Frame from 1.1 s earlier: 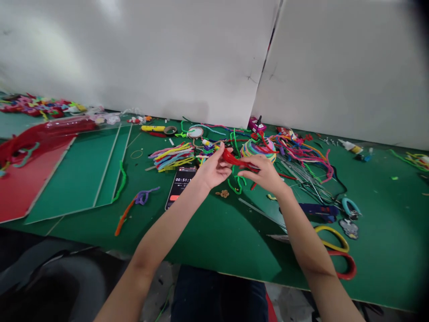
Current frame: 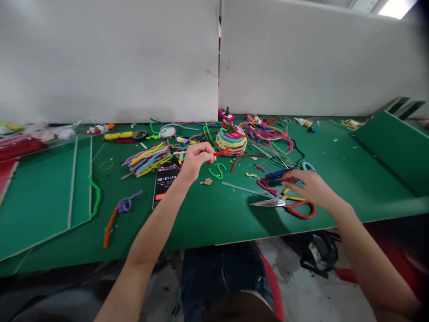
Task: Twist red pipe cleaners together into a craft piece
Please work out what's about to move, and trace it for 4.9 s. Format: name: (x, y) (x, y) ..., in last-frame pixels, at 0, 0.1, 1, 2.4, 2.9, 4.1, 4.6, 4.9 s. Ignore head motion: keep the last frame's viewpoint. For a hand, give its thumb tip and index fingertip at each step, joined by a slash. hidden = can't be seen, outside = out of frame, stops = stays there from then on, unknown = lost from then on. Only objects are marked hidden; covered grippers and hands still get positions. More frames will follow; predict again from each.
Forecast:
folded red pipe cleaner piece: (220, 153) (219, 154) (195, 137) (201, 140) (197, 138) (216, 152) (213, 144) (215, 153)
scissors with red and yellow handles: (284, 203) (285, 204) (261, 177) (243, 173) (235, 204) stops
left hand: (213, 156)/(214, 160) (209, 155)/(210, 160) (195, 134)/(199, 137) (203, 133)/(203, 138) (187, 128)/(199, 131) (217, 156)/(212, 168) (213, 149)/(216, 160) (211, 147)/(212, 152)
right hand: (284, 183)/(281, 181) (303, 203)/(292, 195) (265, 186)/(253, 188) (240, 176)/(240, 183) (236, 178)/(236, 171) (218, 144)/(226, 158) (218, 141)/(219, 145) (215, 154)/(216, 156)

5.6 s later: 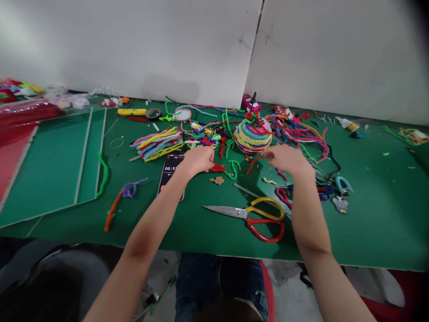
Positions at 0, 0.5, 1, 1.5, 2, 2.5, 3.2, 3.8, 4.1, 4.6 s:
folded red pipe cleaner piece: (217, 168) (217, 171) (218, 171) (225, 163) stops
long red pipe cleaner: (261, 157) (255, 162) (256, 164) (249, 149) (251, 140) (266, 138) (300, 150) (312, 149) (317, 145) (296, 150)
light blue pipe cleaner: (202, 112) (202, 112) (202, 112) (202, 112) (202, 112) (202, 112) (202, 112) (206, 107) (208, 105) (198, 125)
left hand: (210, 165)/(211, 164) (213, 167)/(213, 165) (213, 168)/(213, 166) (219, 160)/(212, 158) (230, 153)/(234, 156) (232, 158)/(227, 164) (244, 162)/(238, 171) (206, 118)/(209, 116) (206, 103)/(207, 102) (218, 102)/(226, 91)
right hand: (271, 162)/(264, 158) (256, 165)/(252, 166) (258, 165)/(252, 168) (254, 144)/(245, 147) (261, 134)/(248, 139) (308, 117)/(280, 116) (377, 110)/(336, 111) (362, 103)/(325, 104) (366, 100)/(330, 103) (309, 114)/(285, 120)

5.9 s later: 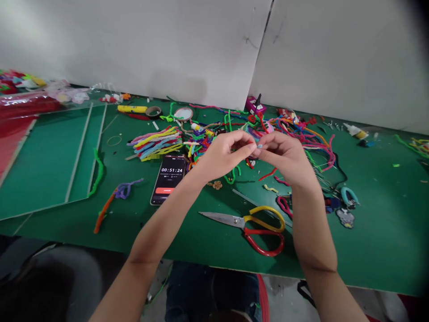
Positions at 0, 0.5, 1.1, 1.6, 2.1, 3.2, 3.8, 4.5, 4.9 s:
long red pipe cleaner: (273, 171) (264, 147) (257, 155) (259, 146) (265, 171) (272, 159) (262, 165) (318, 149) (305, 143)
light blue pipe cleaner: (195, 149) (187, 167) (169, 171) hidden hidden (185, 135) (144, 138) (169, 144) (240, 159)
left hand: (258, 145)/(256, 151) (248, 139)/(249, 144) (249, 152)/(244, 160) (249, 142)/(247, 148) (249, 158)/(245, 155) (249, 146)/(247, 149) (232, 151)/(238, 157) (243, 155)/(241, 164) (243, 156)/(241, 163)
right hand: (252, 152)/(258, 148) (255, 145)/(252, 144) (250, 158)/(249, 163) (254, 148)/(252, 150) (256, 149)/(261, 167) (259, 152)/(251, 151) (244, 160)/(240, 168) (251, 161)/(244, 155) (250, 161)/(243, 160)

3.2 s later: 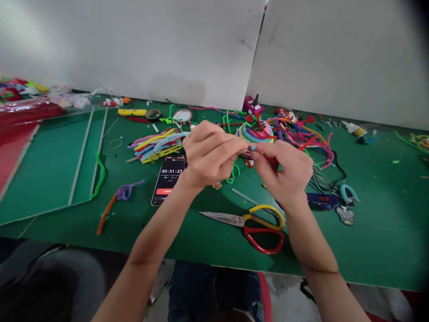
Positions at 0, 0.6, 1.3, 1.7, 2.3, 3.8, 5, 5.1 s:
long red pipe cleaner: (267, 157) (258, 163) (310, 146) (299, 141) (266, 158) (298, 134) (263, 151) (262, 150)
light blue pipe cleaner: (181, 136) (144, 139) (166, 144) (236, 157) (166, 158) (218, 192) (179, 180) (177, 178)
left hand: (245, 145)/(243, 148) (228, 150)/(235, 156) (238, 154)/(237, 162) (239, 155)/(237, 162) (242, 150)/(244, 151) (251, 161)/(240, 170) (245, 151)/(245, 155) (247, 154)/(246, 159)
right hand: (254, 151)/(247, 150) (240, 159)/(236, 167) (247, 160)/(240, 154) (246, 160)/(240, 159) (256, 155)/(247, 156) (258, 155)/(245, 155) (255, 143)/(249, 146) (256, 145)/(249, 147)

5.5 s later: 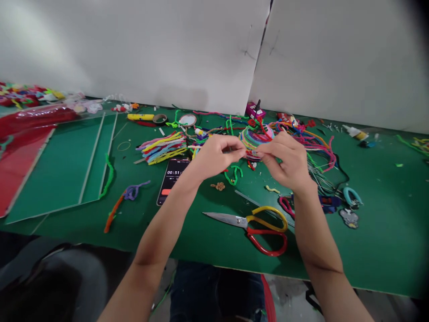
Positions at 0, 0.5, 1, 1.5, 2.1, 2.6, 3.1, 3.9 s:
long red pipe cleaner: (268, 157) (258, 155) (253, 155) (241, 152) (228, 163) (215, 163) (211, 165) (205, 163)
light blue pipe cleaner: (253, 153) (234, 171) (215, 188) (221, 166) (213, 174) (207, 169) (206, 166) (203, 167)
left hand: (246, 153)/(244, 158) (242, 154)/(240, 161) (247, 153)/(246, 165) (232, 122)/(235, 126) (209, 110)/(230, 122) (166, 98)/(197, 125) (163, 100)/(191, 126) (172, 99)/(187, 125)
right hand: (259, 153)/(253, 155) (249, 151)/(245, 153) (251, 150)/(243, 150) (240, 151)/(241, 155) (222, 163)/(219, 166) (223, 165)/(217, 182) (215, 183)/(220, 186) (215, 186)/(211, 188)

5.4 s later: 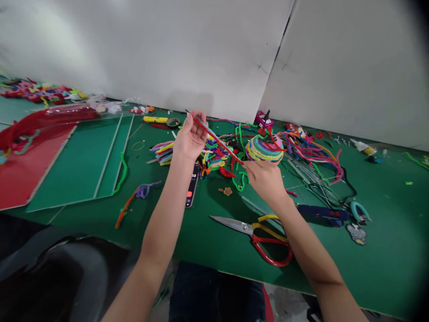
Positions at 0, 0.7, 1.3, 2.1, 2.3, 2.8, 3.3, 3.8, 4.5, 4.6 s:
folded red pipe cleaner piece: (227, 173) (227, 173) (227, 173) (227, 173) (227, 173) (227, 173) (232, 175) (246, 157) stops
long red pipe cleaner: (221, 143) (234, 147) (252, 143) (257, 157) (257, 163) (282, 198) (275, 194) (273, 192) (278, 190) (277, 190)
light blue pipe cleaner: (219, 139) (231, 142) (247, 138) (254, 153) (254, 161) (291, 211) (282, 200) (280, 198) (284, 199) (283, 199)
left hand: (190, 110)/(198, 113) (199, 128)/(199, 126) (216, 133)/(217, 135) (222, 142)/(223, 143) (228, 148)/(230, 151) (243, 160)/(243, 159) (229, 169)/(228, 170) (243, 153)/(243, 149) stops
right hand: (247, 166)/(243, 170) (269, 156)/(262, 155) (288, 156)/(282, 157) (293, 170)/(289, 175) (288, 172)/(287, 162) (254, 168)/(254, 174) (248, 165)/(255, 172) (252, 157)/(248, 167) (259, 154)/(252, 164) (258, 153)/(253, 163)

